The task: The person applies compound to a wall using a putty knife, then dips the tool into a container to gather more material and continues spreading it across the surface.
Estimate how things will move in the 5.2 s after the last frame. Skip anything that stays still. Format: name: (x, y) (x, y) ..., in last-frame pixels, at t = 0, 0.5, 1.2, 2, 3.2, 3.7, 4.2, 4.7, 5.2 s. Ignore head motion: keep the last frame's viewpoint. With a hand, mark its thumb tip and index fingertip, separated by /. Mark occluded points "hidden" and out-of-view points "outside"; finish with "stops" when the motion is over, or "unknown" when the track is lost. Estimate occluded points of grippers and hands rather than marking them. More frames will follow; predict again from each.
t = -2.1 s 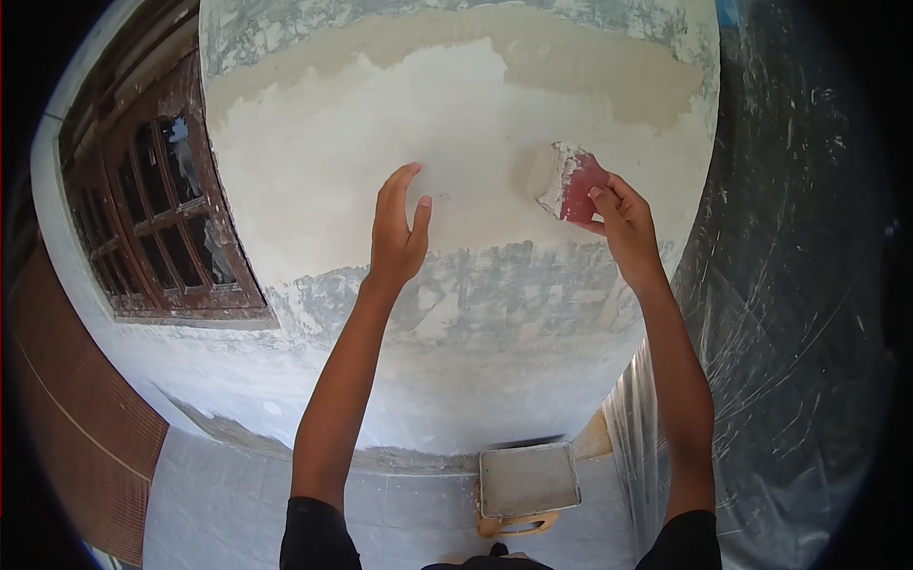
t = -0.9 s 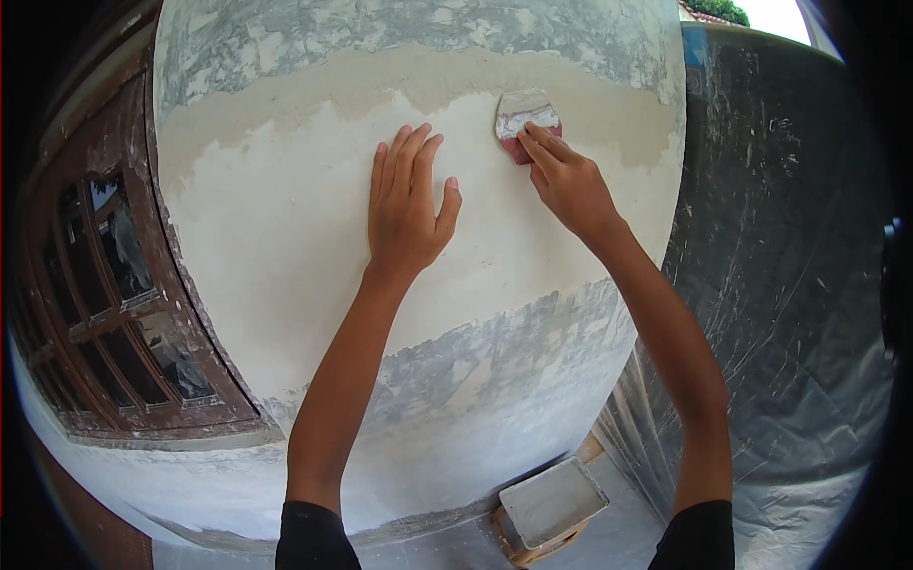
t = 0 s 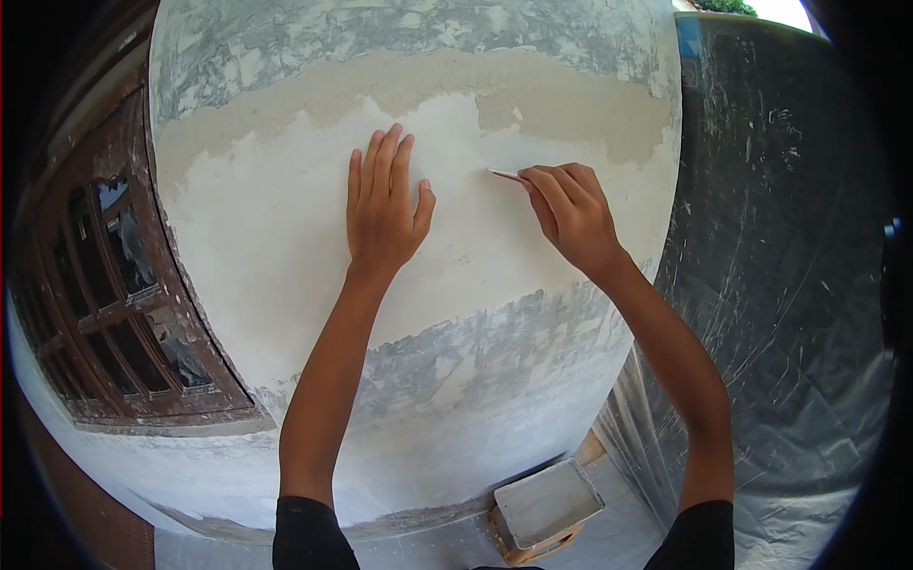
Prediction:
red putty knife: (509, 177) (532, 97) (550, 81) (527, 95) (550, 116) (571, 101) (543, 105) (577, 110) (571, 115)
right hand: (529, 195)/(525, 177) (542, 89)/(553, 67) (552, 75)/(565, 56) (545, 84)/(556, 65) (575, 104)/(582, 91) (581, 92)/(589, 77) (564, 96)/(571, 81) (585, 100)/(589, 88) (577, 106)/(584, 91)

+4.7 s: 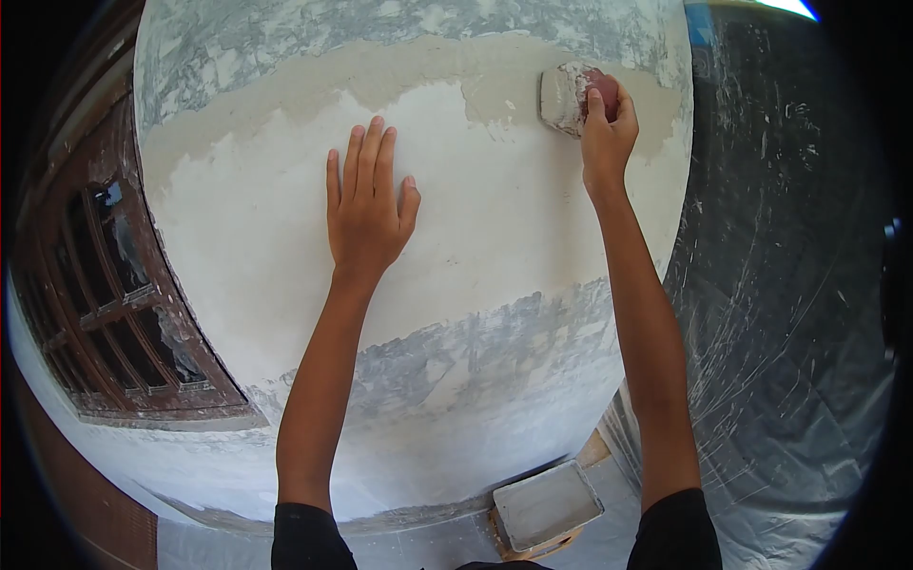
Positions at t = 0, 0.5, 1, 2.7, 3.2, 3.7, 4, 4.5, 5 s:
red putty knife: (576, 98) (570, 103) (522, 89) (572, 102) (592, 93) (556, 93) (548, 94) (544, 89) (583, 99)
right hand: (585, 87)/(590, 74) (576, 94)/(585, 78) (537, 80)/(546, 57) (581, 95)/(590, 81) (604, 86)/(612, 75) (570, 82)/(576, 63) (559, 85)/(568, 64) (565, 82)/(572, 66) (600, 90)/(605, 80)

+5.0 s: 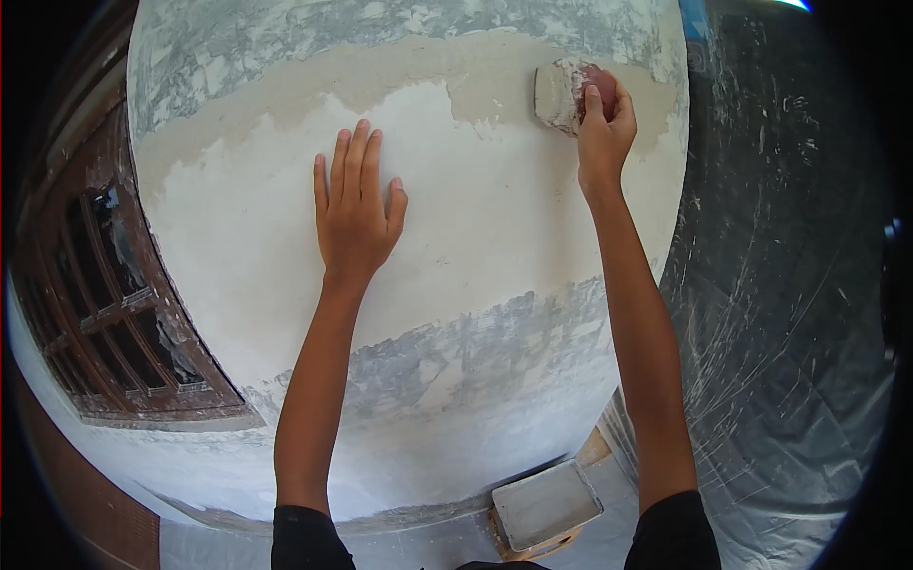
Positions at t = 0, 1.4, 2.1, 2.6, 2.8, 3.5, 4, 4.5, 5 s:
red putty knife: (573, 95) (553, 94) (516, 90) (543, 78) (495, 84) (530, 82) (584, 101) (617, 155) (605, 299)
right hand: (590, 85)/(596, 75) (570, 84)/(576, 70) (545, 77)/(552, 59) (544, 68)/(556, 50) (520, 70)/(531, 48) (550, 73)/(560, 61) (593, 92)/(599, 87) (633, 151)/(640, 147) (619, 293)/(616, 281)

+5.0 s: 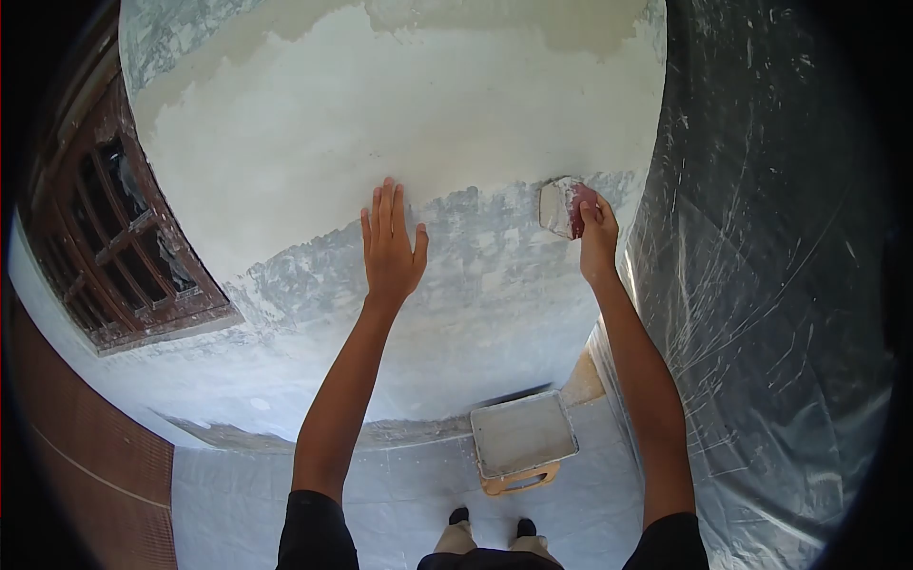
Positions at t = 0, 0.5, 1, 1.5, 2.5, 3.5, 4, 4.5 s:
red putty knife: (568, 207) (553, 364) (552, 437) (545, 443) (552, 448) (557, 444) (557, 424) (523, 331)
left hand: (417, 226)/(399, 187) (484, 390)/(474, 368) (491, 463)/(481, 452) (490, 473)/(476, 463) unknown
right hand: (582, 201)/(583, 190) (564, 358)/(562, 349) (559, 433)/(555, 428) (554, 442)/(549, 439) (561, 443)/(553, 439) (559, 436)/(553, 436) (559, 415)/(555, 414) (540, 325)/(529, 320)

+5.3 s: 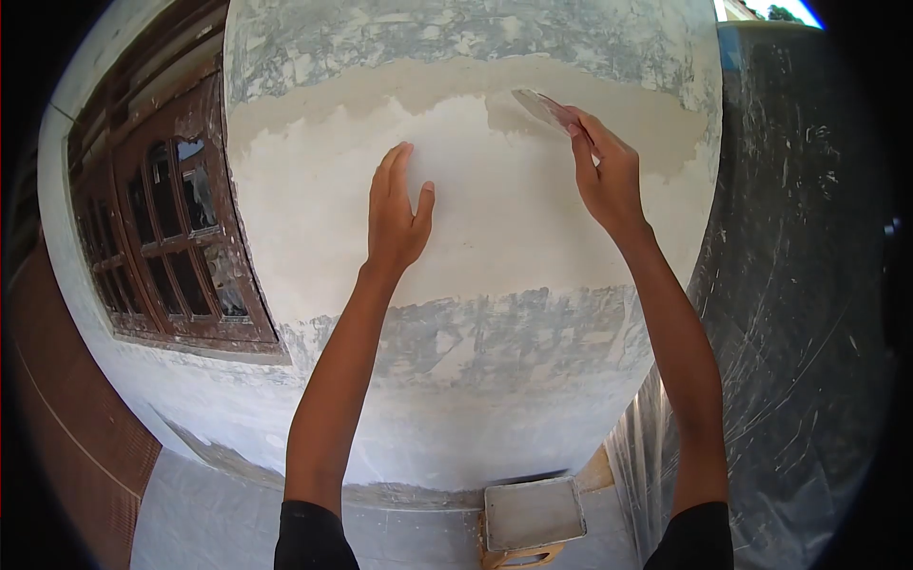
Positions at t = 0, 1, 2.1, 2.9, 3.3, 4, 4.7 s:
red putty knife: (546, 110) (523, 149) (511, 219) (583, 111) (573, 120) (586, 133) (556, 132)
left hand: (426, 186)/(408, 147) (422, 170)/(413, 131) (434, 178)/(430, 139) stops
right hand: (574, 136)/(563, 113) (529, 185)/(518, 160) (524, 245)/(512, 224) (591, 106)/(609, 94) (581, 115)/(597, 102) (602, 127)/(616, 115) (574, 124)/(587, 110)

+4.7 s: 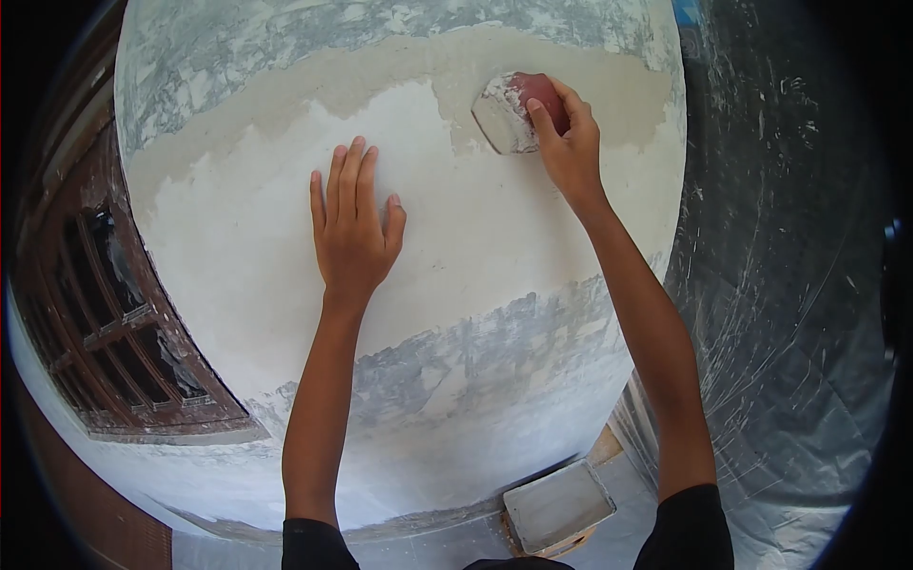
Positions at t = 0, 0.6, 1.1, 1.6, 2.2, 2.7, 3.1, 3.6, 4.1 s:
red putty knife: (519, 113) (532, 126) (587, 102) (572, 120) (548, 70) (509, 95) (529, 99) (527, 102) (553, 104)
right hand: (542, 100)/(552, 82) (554, 111)/(567, 93) (591, 96)/(598, 85) (589, 109)/(599, 97) (558, 60)/(565, 51) (537, 82)/(543, 67) (553, 89)/(561, 75) (561, 90)/(570, 76) (574, 97)/(582, 85)

